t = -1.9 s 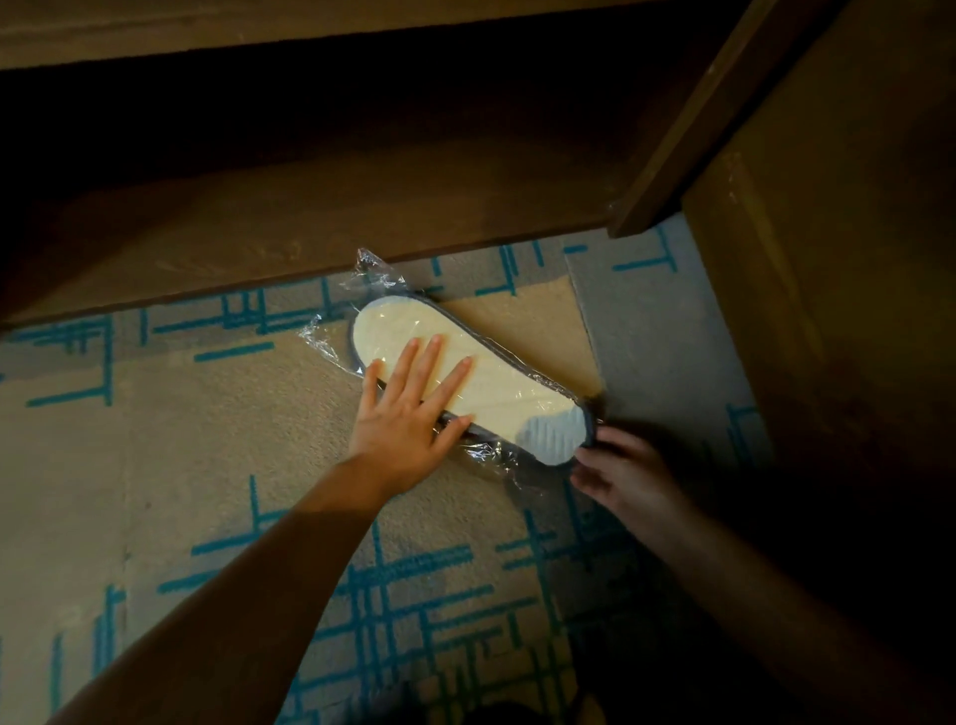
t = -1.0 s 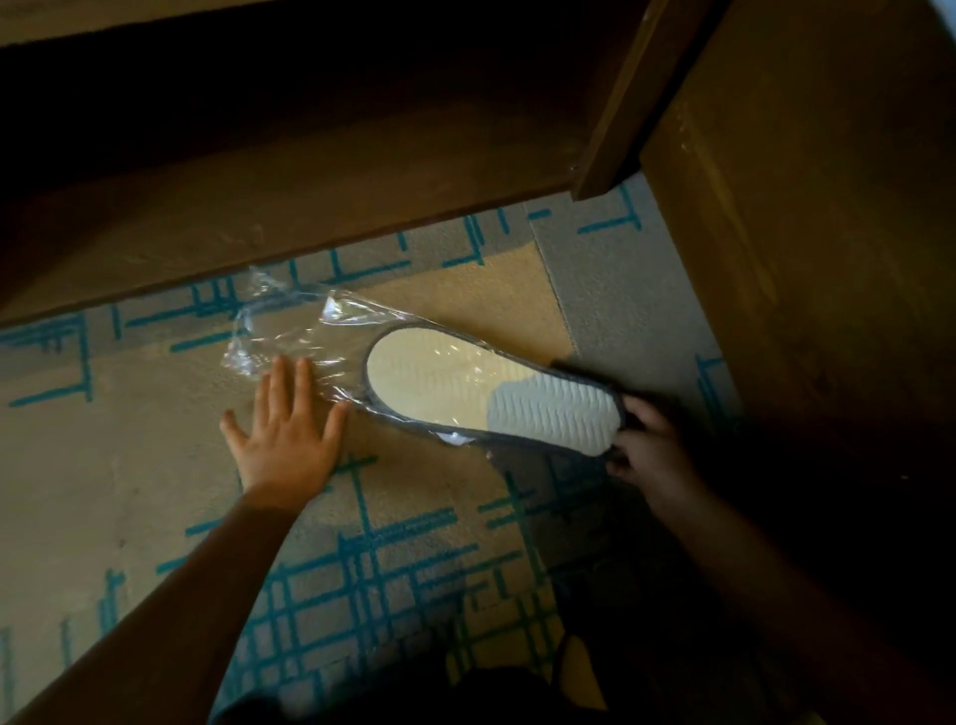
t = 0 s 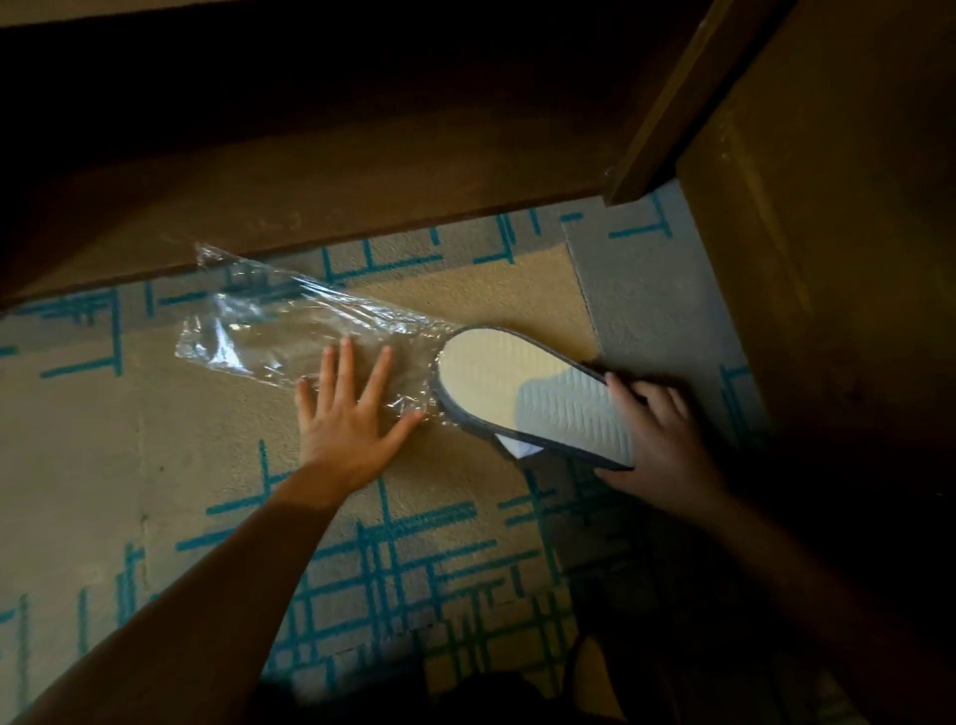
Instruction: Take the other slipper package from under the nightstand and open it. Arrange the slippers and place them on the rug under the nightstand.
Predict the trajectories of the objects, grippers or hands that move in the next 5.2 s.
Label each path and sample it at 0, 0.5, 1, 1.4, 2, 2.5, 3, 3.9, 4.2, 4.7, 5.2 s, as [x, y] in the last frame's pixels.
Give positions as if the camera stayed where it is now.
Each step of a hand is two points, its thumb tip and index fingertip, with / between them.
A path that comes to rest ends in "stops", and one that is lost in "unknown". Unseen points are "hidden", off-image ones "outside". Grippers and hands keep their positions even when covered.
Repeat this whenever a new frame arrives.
clear plastic wrapper: [311, 332] [233, 347] [274, 367] [209, 418] [202, 410] stops
white slipper with grey trim: [545, 399] [536, 384] [517, 373] [517, 367] [515, 371] [502, 386] [550, 391] [581, 381] [452, 386] [427, 376] [475, 368]
white slipper with grey trim: [530, 431] [519, 412] [499, 398] [496, 391] [494, 398] [466, 412] [434, 400] [485, 391] [505, 397] [513, 401] [538, 433]
left hand: [420, 409]/[381, 341] [334, 396]/[286, 341] [397, 419]/[363, 367] [328, 437]/[314, 401] [418, 448]/[389, 383] [475, 451]/[491, 436] [466, 497]/[460, 425] [485, 436]/[463, 392] [418, 433]/[397, 401] [422, 446]/[373, 391] [493, 497]/[460, 393]
right hand: [596, 473]/[612, 372] [573, 465]/[614, 370] [537, 464]/[591, 375] [530, 459]/[589, 371] [528, 462]/[588, 375] [517, 435]/[526, 412] [566, 438]/[621, 387] [604, 417]/[618, 388] [491, 419]/[499, 391] [509, 441]/[515, 364] [545, 399]/[498, 333]

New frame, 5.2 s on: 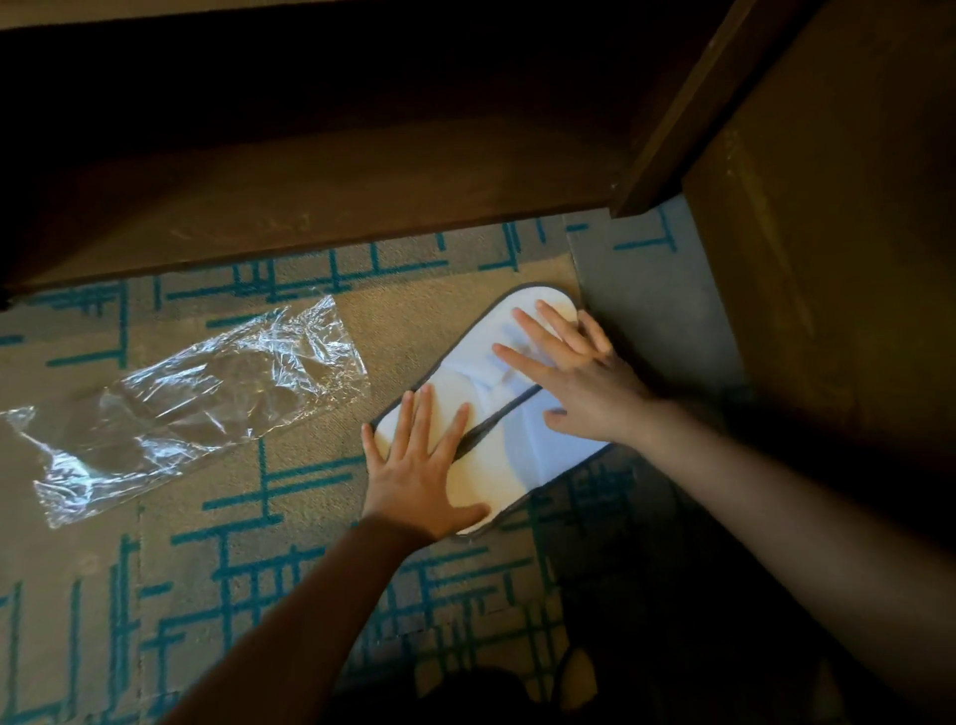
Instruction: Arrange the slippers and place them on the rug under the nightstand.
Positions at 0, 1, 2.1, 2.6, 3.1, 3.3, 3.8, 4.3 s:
white slipper with grey trim: [475, 374] [556, 453] [546, 380] [538, 338] [538, 336] [538, 336] [554, 338] [563, 330]
white slipper with grey trim: [535, 441] [497, 416] [591, 438] [585, 443] [587, 442] [575, 443] [569, 443] [579, 435]
left hand: [487, 504]/[459, 399] [503, 438]/[484, 419] [525, 399]/[529, 317] [469, 397]/[502, 350] [498, 534]/[483, 459] [477, 509]/[461, 439] [495, 476]/[495, 376] [502, 456]/[505, 365]
right hand: [544, 407]/[499, 340] [548, 473]/[601, 440] [604, 501]/[620, 495] [555, 510]/[554, 432] [574, 510]/[575, 432] [557, 514]/[562, 437] [556, 489]/[559, 412] [559, 477]/[574, 403]

